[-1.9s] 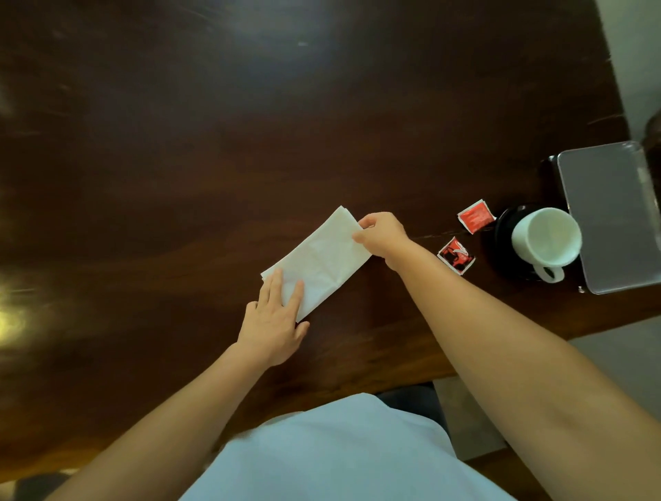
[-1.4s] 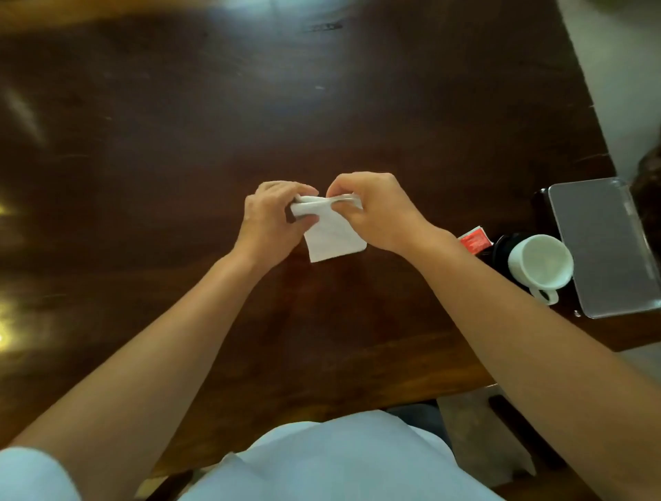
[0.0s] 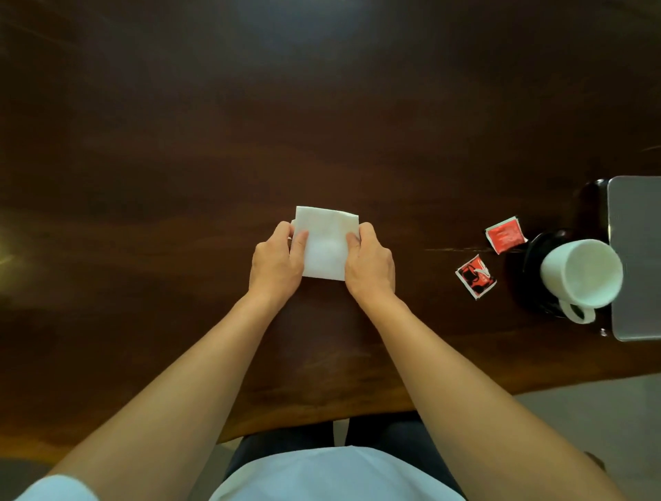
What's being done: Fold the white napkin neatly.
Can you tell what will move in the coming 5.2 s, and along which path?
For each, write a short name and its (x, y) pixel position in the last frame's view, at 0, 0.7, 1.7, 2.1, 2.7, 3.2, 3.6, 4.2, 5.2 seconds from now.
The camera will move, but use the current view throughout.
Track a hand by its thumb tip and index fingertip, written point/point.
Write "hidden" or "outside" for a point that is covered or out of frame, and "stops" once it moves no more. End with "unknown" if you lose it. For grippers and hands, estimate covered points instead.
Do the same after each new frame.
white napkin: (326, 243) (321, 242) (324, 230) (324, 234) (325, 243) (318, 287) (391, 311) outside outside
left hand: (302, 228)/(298, 243) (304, 256)/(285, 228) (324, 249)/(322, 211) (323, 251)/(314, 210) (288, 255)/(274, 250) (299, 282)/(296, 275) (396, 317)/(385, 280) outside outside
right hand: (353, 230)/(354, 243) (337, 232)/(354, 215) (324, 240)/(334, 206) (320, 248)/(335, 210) (357, 246)/(383, 225) (333, 295)/(332, 282) (389, 290)/(387, 272) outside outside

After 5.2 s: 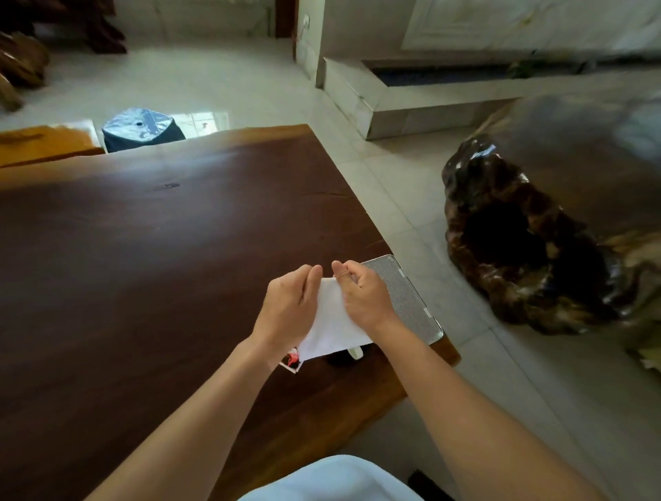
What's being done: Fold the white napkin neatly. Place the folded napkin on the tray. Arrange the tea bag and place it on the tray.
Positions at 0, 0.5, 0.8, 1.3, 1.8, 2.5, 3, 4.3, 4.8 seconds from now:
white napkin: (330, 318) (358, 292) (395, 273) (398, 278) (379, 281) (376, 276) (374, 278) (375, 267) (375, 267)
left hand: (313, 266)/(313, 295) (347, 253)/(347, 263) (370, 238)/(378, 257) (378, 251)/(384, 259) (359, 260)/(361, 265) (390, 288)/(366, 270) (391, 286)/(365, 269) (298, 353)/(275, 344) (297, 346)/(287, 348)
right hand: (334, 261)/(349, 289) (371, 241)/(370, 265) (402, 227)/(407, 246) (406, 246)/(407, 252) (383, 255)/(383, 261) (384, 280)/(380, 258) (388, 281)/(377, 258) (304, 316)/(293, 314) (303, 322)/(291, 316)

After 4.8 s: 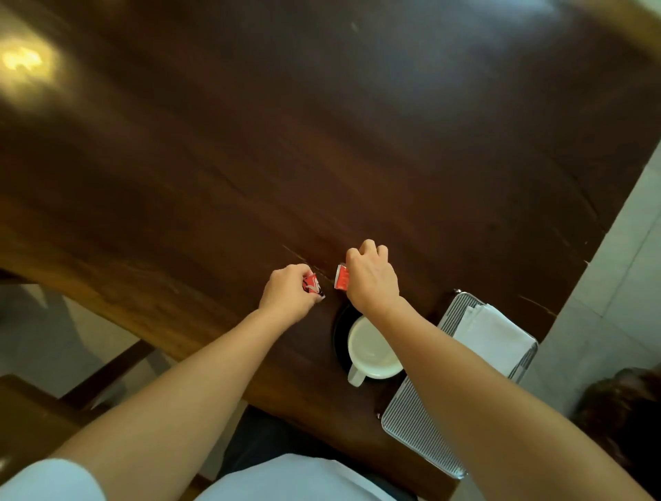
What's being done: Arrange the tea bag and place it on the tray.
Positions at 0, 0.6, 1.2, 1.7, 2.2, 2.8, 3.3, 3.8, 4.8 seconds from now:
red and black tea bag: (312, 284) (270, 317) (276, 312) (270, 312) (312, 332) (389, 411) (436, 433) (475, 452) (499, 490)
red and black tea bag: (343, 278) (344, 279) (343, 278) (331, 270) (354, 297) (420, 394) hidden hidden hidden
left hand: (322, 296)/(312, 286) (270, 333)/(278, 310) (278, 326)/(285, 302) (275, 327)/(277, 302) (329, 345)/(323, 320) (431, 433)/(434, 408) (456, 449)/(468, 425) (497, 500)/(468, 448) outside/(522, 491)
right hand: (354, 283)/(352, 264) (351, 289)/(347, 265) (353, 283)/(351, 262) (337, 273)/(328, 269) (359, 316)/(336, 318) (383, 448)/(391, 382) (437, 458)/(430, 442) (499, 466)/(522, 433) (520, 490)/(510, 484)

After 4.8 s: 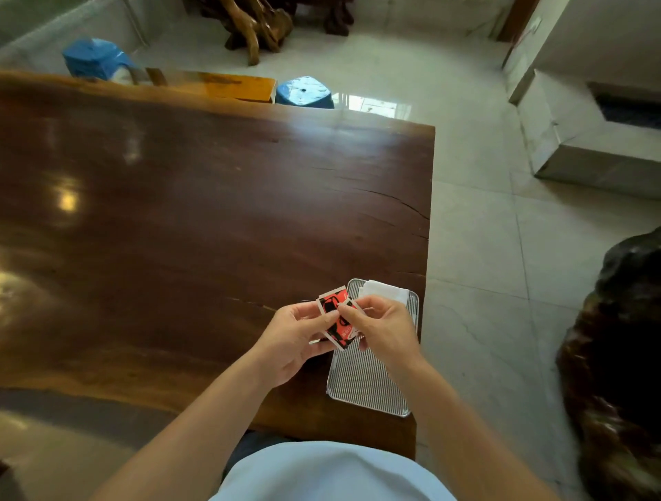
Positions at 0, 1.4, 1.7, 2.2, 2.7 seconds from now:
red and black tea bag: (339, 317) (377, 361) (358, 347) (357, 352) (364, 353)
left hand: (341, 313)/(347, 309) (374, 347)/(372, 355) (354, 337)/(355, 343) (350, 356)/(350, 343) (360, 361)/(366, 342)
right hand: (340, 304)/(342, 310) (390, 357)/(391, 351) (397, 349)/(399, 345) (382, 365)/(385, 343) (389, 373)/(394, 352)

